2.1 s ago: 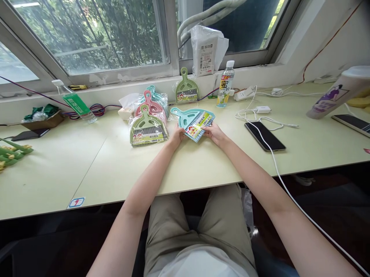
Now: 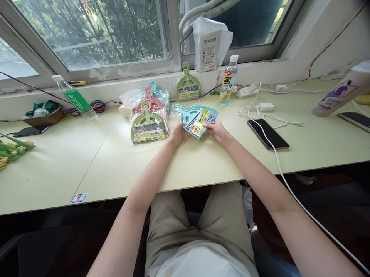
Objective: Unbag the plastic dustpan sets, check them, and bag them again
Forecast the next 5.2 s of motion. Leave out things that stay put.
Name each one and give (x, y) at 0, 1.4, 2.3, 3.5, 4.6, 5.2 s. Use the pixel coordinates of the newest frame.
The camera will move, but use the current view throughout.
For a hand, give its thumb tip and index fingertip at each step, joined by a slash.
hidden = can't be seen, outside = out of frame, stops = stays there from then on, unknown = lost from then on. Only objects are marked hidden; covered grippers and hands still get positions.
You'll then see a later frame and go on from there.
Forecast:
teal dustpan and brush set: (197, 120) (197, 121) (198, 121) (216, 112) (214, 118) (208, 126)
clear plastic bag: hidden hidden hidden hidden (185, 121) (183, 105)
right hand: (203, 125)/(206, 119) (204, 123)/(206, 119) (205, 124)/(208, 120) (221, 118)/(225, 112) (224, 122)/(223, 116) (218, 127)/(217, 119)

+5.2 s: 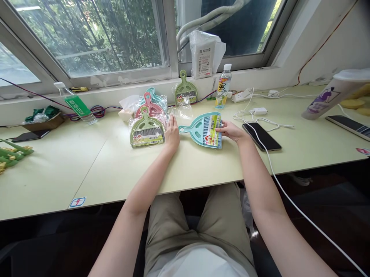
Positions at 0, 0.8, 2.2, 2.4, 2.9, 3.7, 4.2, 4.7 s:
teal dustpan and brush set: (205, 130) (204, 122) (195, 123) (197, 121) (199, 118) (200, 117) (198, 118) (200, 120)
clear plastic bag: (181, 110) (181, 114) (177, 113) (179, 111) (182, 110) (186, 112) (194, 115) (198, 118)
left hand: (173, 130)/(175, 116) (186, 131)/(189, 119) (188, 127)/(191, 126) (189, 127)/(192, 124) (182, 120)/(185, 119) (192, 124)/(197, 126) (196, 130)/(195, 126) (197, 132)/(194, 126)
right hand: (215, 130)/(214, 123) (210, 125)/(212, 120) (203, 126)/(204, 122) (204, 125)/(205, 122) (204, 124)/(207, 120) (204, 124)/(207, 121) (204, 125)/(207, 121) (210, 118)/(208, 122)

